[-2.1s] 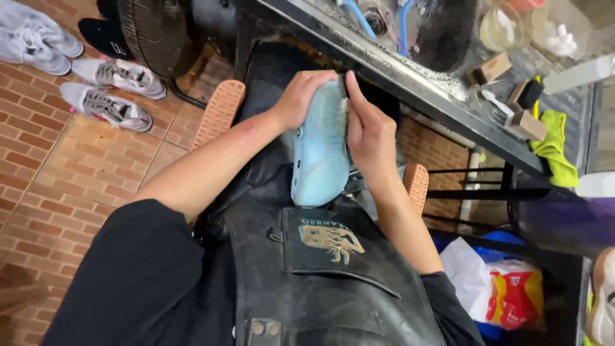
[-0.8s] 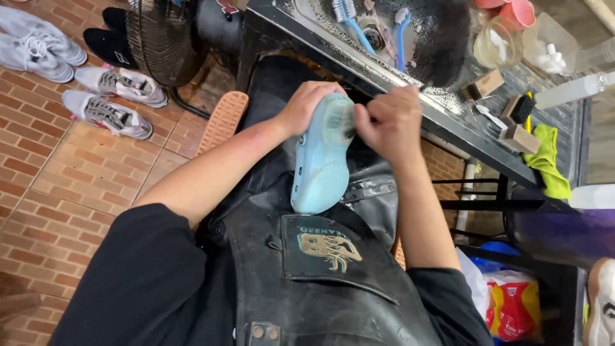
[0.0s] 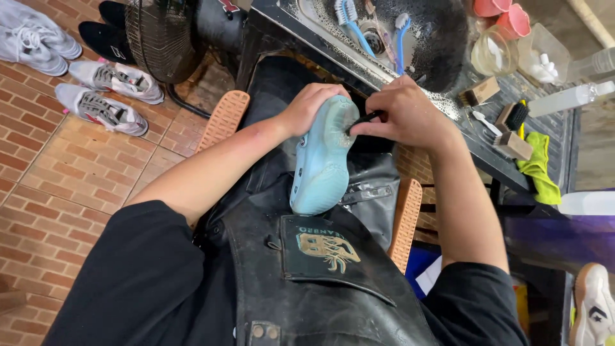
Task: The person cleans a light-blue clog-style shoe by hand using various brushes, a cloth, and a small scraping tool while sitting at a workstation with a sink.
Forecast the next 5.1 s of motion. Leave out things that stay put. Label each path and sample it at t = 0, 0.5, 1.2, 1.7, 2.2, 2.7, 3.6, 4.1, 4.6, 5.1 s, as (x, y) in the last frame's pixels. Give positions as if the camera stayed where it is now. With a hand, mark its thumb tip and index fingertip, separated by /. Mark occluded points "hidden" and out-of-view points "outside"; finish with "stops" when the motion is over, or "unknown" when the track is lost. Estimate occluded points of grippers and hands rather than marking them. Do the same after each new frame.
small black brush: (369, 117) (367, 119) (364, 122) (362, 130) (361, 137) (360, 144) (340, 156) (346, 142) (352, 128) (353, 128)
left hand: (337, 85)/(348, 105) (337, 86)/(348, 109) (340, 94)/(351, 114) (338, 89)/(352, 105) (334, 88)/(348, 108) (337, 89)/(349, 109) (347, 95)/(361, 112) (343, 96)/(363, 105) (342, 92)/(352, 112) (351, 98)/(345, 115)
right hand: (350, 136)/(380, 123) (343, 144)/(377, 142) (362, 135)/(398, 128) (344, 156)/(373, 150) (335, 170)/(370, 166) (357, 155)/(386, 154) (340, 164)/(375, 156) (350, 141)/(387, 135) (360, 131)/(398, 125) (360, 144)/(392, 136)

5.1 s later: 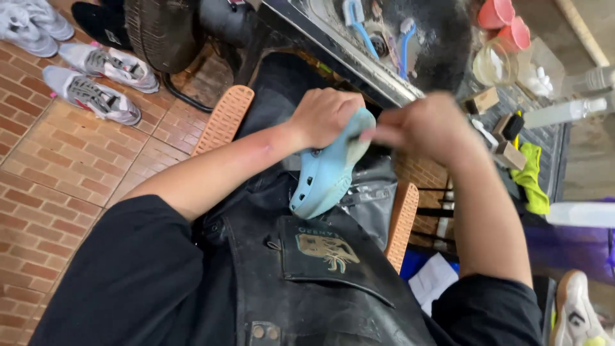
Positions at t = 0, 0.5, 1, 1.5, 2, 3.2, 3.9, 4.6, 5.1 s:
small black brush: (360, 132) (360, 132) (359, 131) (367, 125) (365, 123) hidden (375, 121) (353, 119) (367, 121)
left hand: (360, 101)/(352, 118) (358, 104)/(346, 121) (360, 105)/(348, 125) (352, 102)/(342, 126) (356, 105)/(342, 126) (358, 108)/(346, 125) (343, 99)/(364, 118) (341, 99)/(366, 114) (333, 103)/(357, 115)
right hand: (367, 148)/(399, 142) (366, 138)/(383, 146) (365, 134)/(387, 138) (374, 101)/(400, 121) (377, 102)/(401, 112) (363, 119)/(377, 136) (390, 106)/(397, 136) (376, 103)/(380, 138) (385, 114)/(391, 142)

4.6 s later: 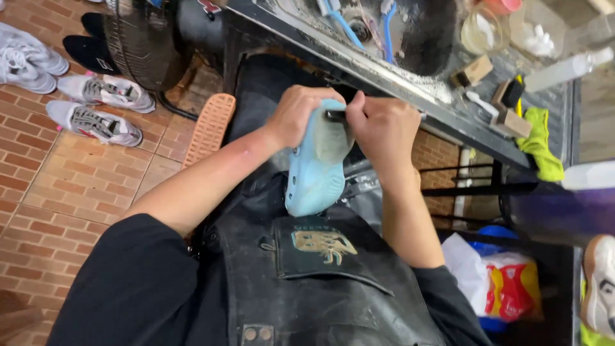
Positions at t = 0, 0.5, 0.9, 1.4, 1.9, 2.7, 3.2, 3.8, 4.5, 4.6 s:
light-blue clog: (318, 160) (316, 161) (312, 156) (312, 154) (318, 157) (316, 158) (316, 156) (316, 158) (313, 152) (308, 150)
small black brush: (337, 115) (354, 116) (351, 126) (347, 142) hidden hidden hidden (341, 112) hidden hidden
left hand: (320, 98)/(348, 109) (314, 103)/(340, 111) (299, 94)/(332, 106) (298, 93)/(334, 110) (309, 97)/(340, 115) (306, 99)/(337, 114) (304, 99)/(338, 114) (302, 100)/(332, 114) (297, 93)/(329, 107) (288, 90)/(321, 104)
right hand: (358, 96)/(368, 131) (370, 106)/(381, 133) (370, 122)/(379, 148) (363, 145)/(351, 126) (369, 140)/(348, 121) (360, 132)/(337, 106) (362, 130)/(337, 106) (354, 128)/(343, 102) (348, 139)/(337, 118) (344, 157)/(331, 142)

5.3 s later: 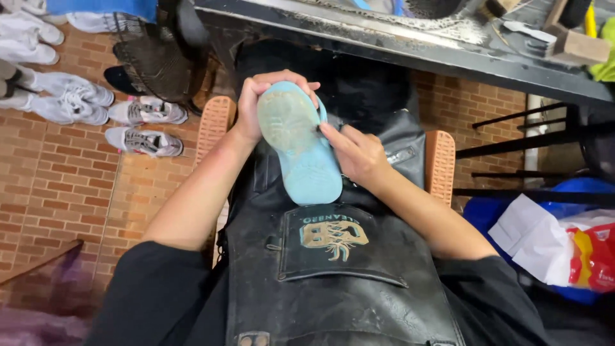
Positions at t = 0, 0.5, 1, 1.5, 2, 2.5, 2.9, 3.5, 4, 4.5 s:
small black brush: hidden hidden (322, 127) (309, 129) (308, 129) (310, 135) (307, 125) hidden hidden hidden
left hand: (269, 82)/(308, 93) (266, 82)/(302, 87) (269, 80)/(298, 86) (266, 77)/(290, 84) (280, 79)/(300, 85) (277, 77)/(285, 95) (276, 78)/(287, 94) (277, 80)/(296, 93) (278, 77)/(301, 84) (283, 76)/(305, 84)
right hand: (339, 138)/(321, 129) (342, 132)/(322, 119) (340, 139)/(325, 123) (331, 144)/(313, 127) (331, 144)/(309, 127) (335, 152)/(316, 135) (334, 143)/(312, 125) (339, 145)/(319, 129) (345, 145)/(322, 132) (351, 154)/(324, 140)

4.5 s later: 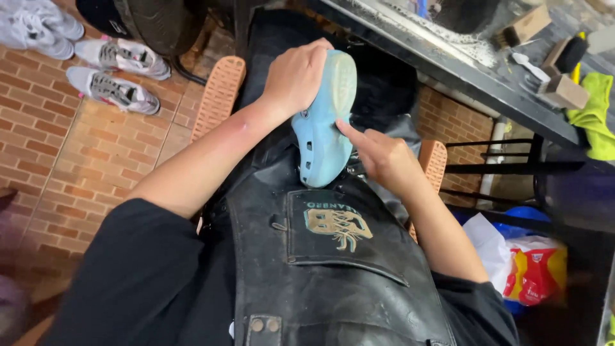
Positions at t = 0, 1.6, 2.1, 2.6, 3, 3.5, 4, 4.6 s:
lime-green cloth: (596, 113) (614, 132) outside (316, 55) (329, 116) (387, 163) (331, 187) (351, 147)
left hand: (317, 48)/(332, 63) (315, 53)/(325, 54) (301, 46)/(319, 54) (316, 65)/(310, 71) (311, 42)/(313, 78) (315, 37)/(315, 82) (310, 37)/(306, 72) (320, 38)/(302, 68)
right hand: (364, 144)/(343, 125) (591, 74)/(591, 67) outside (313, 100)/(323, 33) (322, 150)/(310, 122) (387, 178)/(386, 167) (349, 199)/(325, 191) (341, 148)/(336, 138)

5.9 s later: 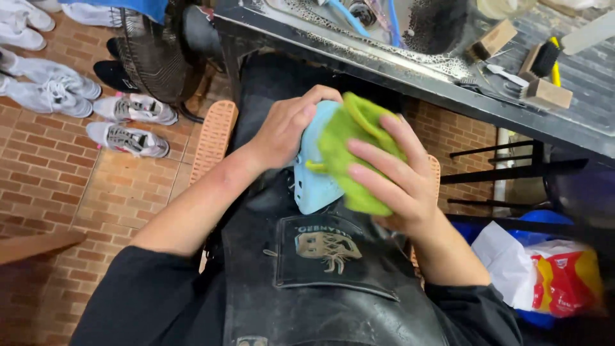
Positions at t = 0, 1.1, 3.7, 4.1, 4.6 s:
light-blue clog: (317, 157) (324, 141) (341, 135) (327, 134) (318, 136)
small black brush: (488, 93) (488, 93) (488, 93) (484, 96) (542, 1)
lime-green cloth: (357, 152) (323, 211) hidden (603, 94) (603, 94)
left hand: (314, 100)/(343, 100) (321, 101)/(319, 122) (341, 69)/(352, 87) (320, 68)/(334, 86) (309, 74)/(329, 91)
right hand: (351, 193)/(344, 164) (339, 219)/(321, 212) unknown

